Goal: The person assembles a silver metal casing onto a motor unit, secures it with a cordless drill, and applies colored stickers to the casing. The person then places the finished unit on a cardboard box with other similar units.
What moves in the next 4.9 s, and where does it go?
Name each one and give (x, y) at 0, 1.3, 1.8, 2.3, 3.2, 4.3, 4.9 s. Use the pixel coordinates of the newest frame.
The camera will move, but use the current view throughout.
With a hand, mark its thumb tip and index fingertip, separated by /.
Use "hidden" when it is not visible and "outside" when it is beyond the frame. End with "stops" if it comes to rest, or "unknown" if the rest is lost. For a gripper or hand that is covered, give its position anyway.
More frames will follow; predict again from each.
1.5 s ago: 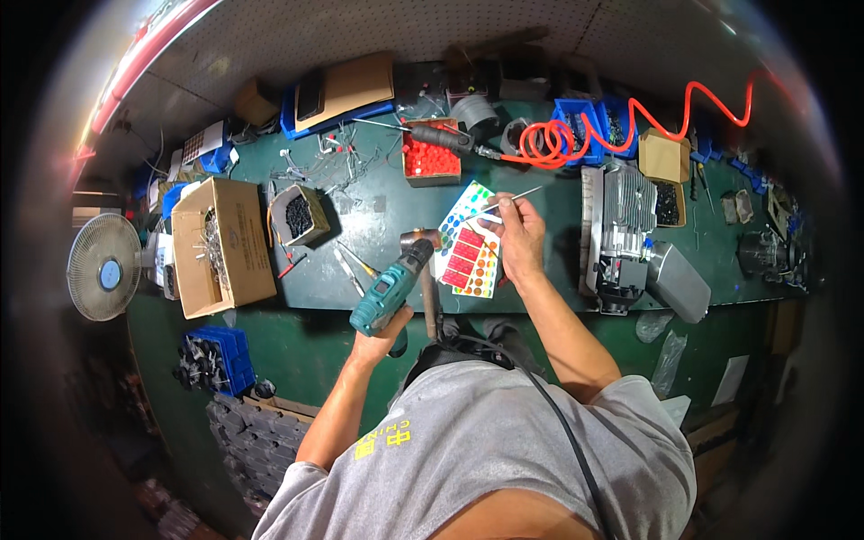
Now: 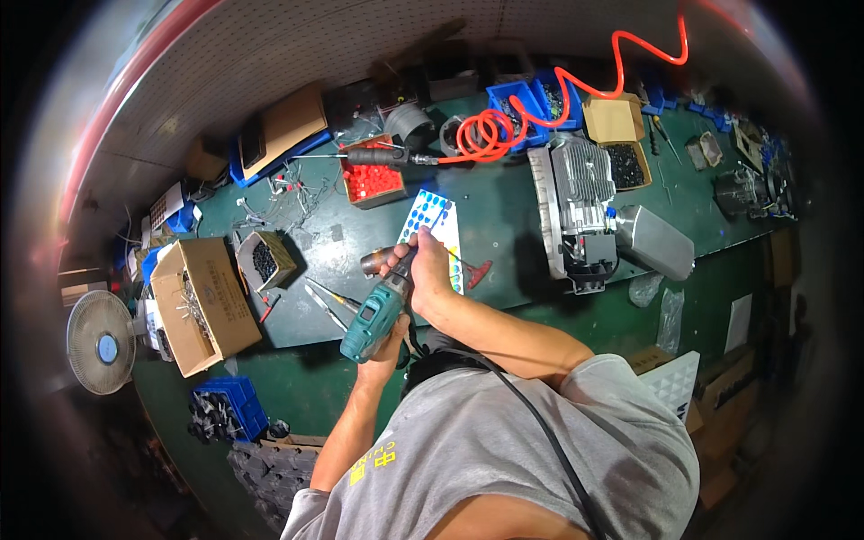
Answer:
teal cordless drill: (377, 315) (408, 310) (433, 321) (488, 338) (647, 261) (702, 224) (693, 215)
long screwdriver bit: hidden hidden (505, 243) (569, 287) (618, 237) (697, 237) (684, 204)
left hand: (407, 317)/(402, 310) (409, 330)/(397, 318) (428, 339)/(425, 321) (473, 345)/(474, 326) (582, 288)/(573, 261) (633, 238)/(629, 227) (627, 246)/(601, 225)
right hand: (423, 230)/(412, 243) (460, 199)/(467, 193) (529, 243)/(522, 238) (604, 279)/(597, 273) (598, 241)/(591, 225) (587, 277)/(584, 261) (591, 272)/(589, 262)

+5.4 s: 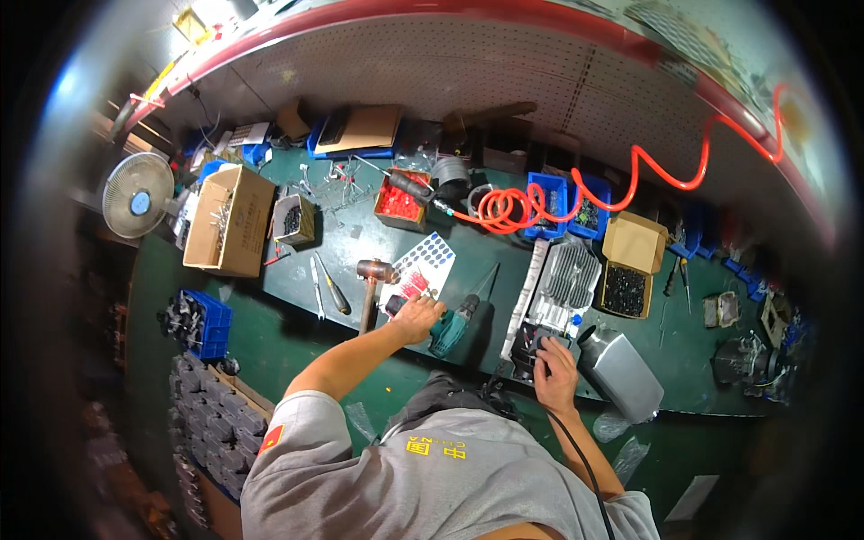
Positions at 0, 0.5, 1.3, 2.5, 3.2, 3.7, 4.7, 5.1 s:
teal cordless drill: (447, 328) (446, 306) stops
small red plastic cap: hidden hidden hidden (540, 301) (541, 298) (555, 294) (588, 273) (587, 271)
left hand: (425, 329)/(440, 309) (395, 209)/(398, 207) (460, 251)/(460, 245) (536, 310)/(539, 302) (537, 292)/(541, 294) (556, 293)/(555, 303) (585, 277)/(589, 274) (565, 277)/(569, 273)
right hand: (542, 360)/(542, 353) (543, 362)/(545, 354) (524, 297)/(515, 296) (546, 306)/(543, 301) (550, 303)/(548, 297) (562, 300)/(560, 296) (594, 273)/(592, 274) (594, 270)/(595, 276)

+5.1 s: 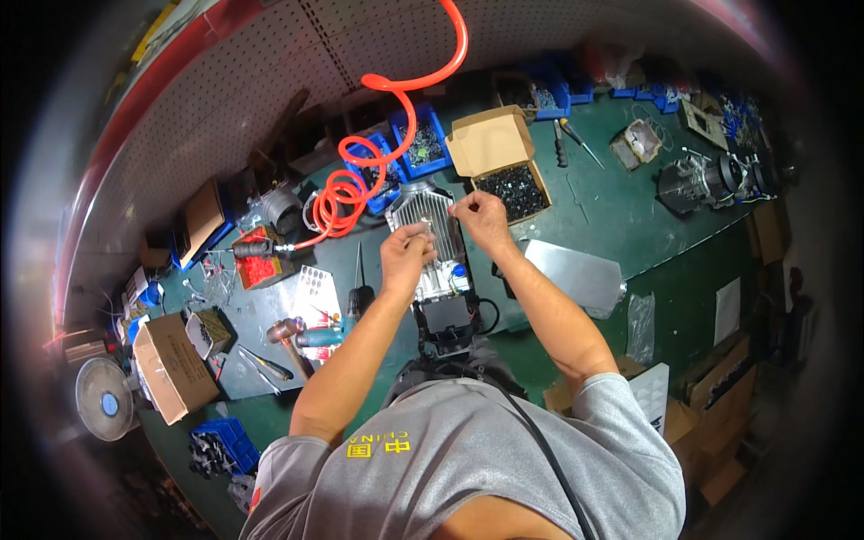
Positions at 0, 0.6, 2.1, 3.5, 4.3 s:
left hand: (424, 236)/(427, 227) (437, 259)/(435, 248) (409, 271)/(402, 267) (407, 219)/(399, 220) (522, 258)/(504, 232)
right hand: (454, 205)/(460, 209) (469, 217)/(433, 232) (410, 263)/(418, 267) (422, 227)/(422, 214) (618, 285)/(624, 280)

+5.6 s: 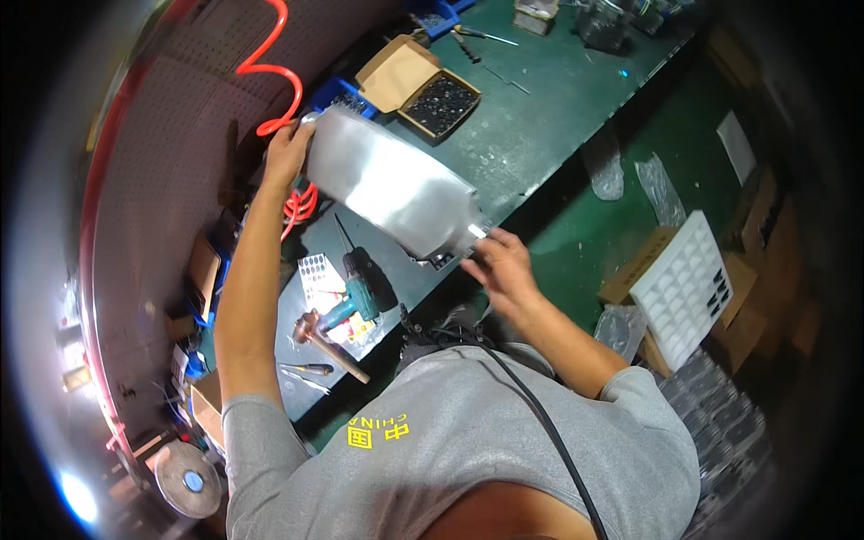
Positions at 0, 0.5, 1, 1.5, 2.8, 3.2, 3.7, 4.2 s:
silver metal casing: (393, 184) (345, 217) (391, 200) (392, 195) (394, 198) (392, 198) (393, 191) (393, 191)
left hand: (308, 124)/(306, 123) (276, 147)/(280, 141) (324, 131)/(320, 126) (334, 127)/(328, 123) (351, 125)/(353, 127) (351, 125)/(355, 128) (348, 288)/(337, 268) (358, 318)/(347, 290)
right hand: (478, 241)/(486, 230) (410, 291)/(415, 291) (459, 268)/(462, 269) (448, 261)/(453, 265) (446, 263)/(441, 273) (446, 263)/(443, 276) (524, 201)/(525, 190) (525, 192)/(524, 188)

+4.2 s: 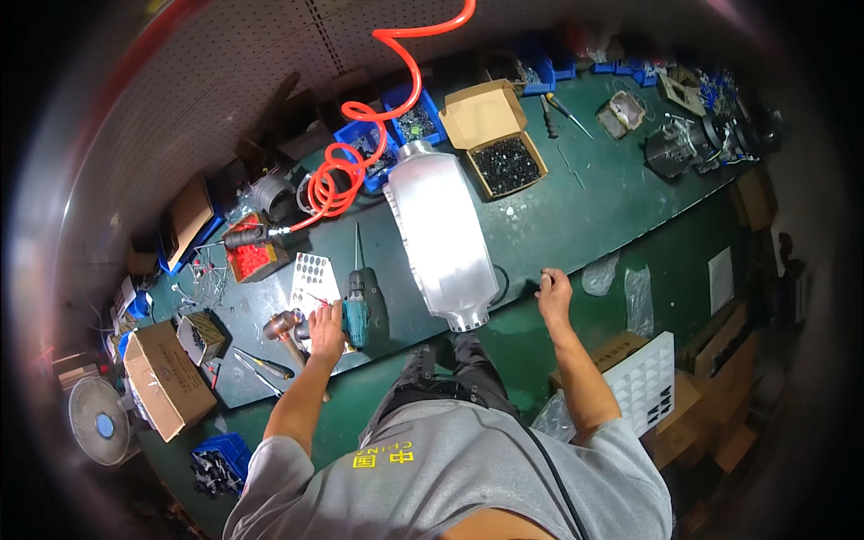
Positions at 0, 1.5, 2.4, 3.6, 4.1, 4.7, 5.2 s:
left hand: (337, 333)/(336, 302) (340, 347)/(338, 324) (422, 145)/(405, 135) (414, 140)/(404, 132) (409, 142)/(407, 144) (410, 142)/(407, 128) (332, 359)/(330, 327)
right hand: (544, 276)/(544, 272) (484, 327)/(483, 327) (468, 325)/(461, 327) (459, 326)/(455, 332) (459, 327)/(453, 331) (466, 330)/(461, 334) (490, 345)/(489, 339)

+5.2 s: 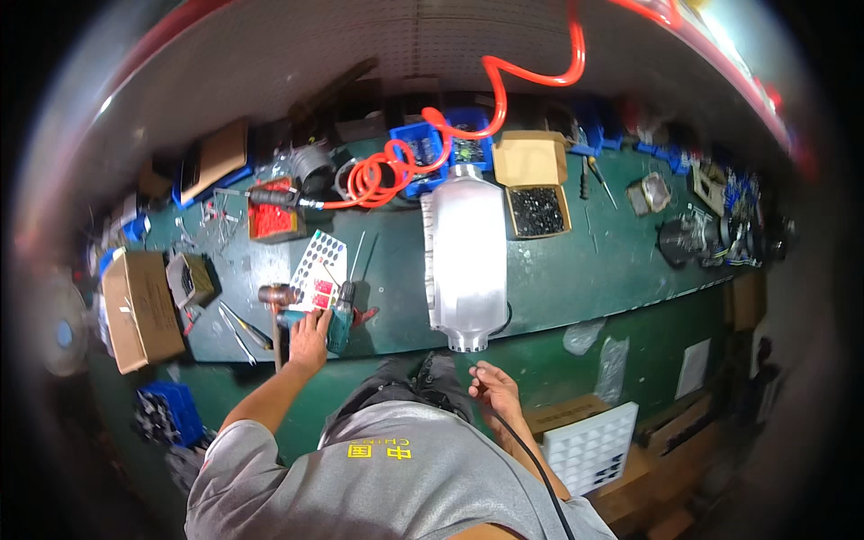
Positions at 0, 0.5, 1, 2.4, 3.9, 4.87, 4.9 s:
teal cordless drill: (339, 323) (342, 320) (321, 381) (347, 393) (442, 353) (344, 410) (339, 410)
long screwdriver bit: (358, 255) (363, 254) (410, 352) (422, 351) (475, 341) (386, 366) (380, 366)
left hand: (319, 342)/(328, 311) (327, 329)/(333, 302) (337, 400)/(337, 375) (350, 406)/(345, 391) (417, 372)/(403, 346) (359, 416)/(351, 395) (356, 414)/(349, 391)
right hand: (480, 371)/(479, 365) (462, 351)/(461, 351) (453, 342)/(447, 343) (425, 337)/(425, 332) (461, 267)/(460, 280) (471, 261)/(466, 276) (471, 262)/(466, 277)

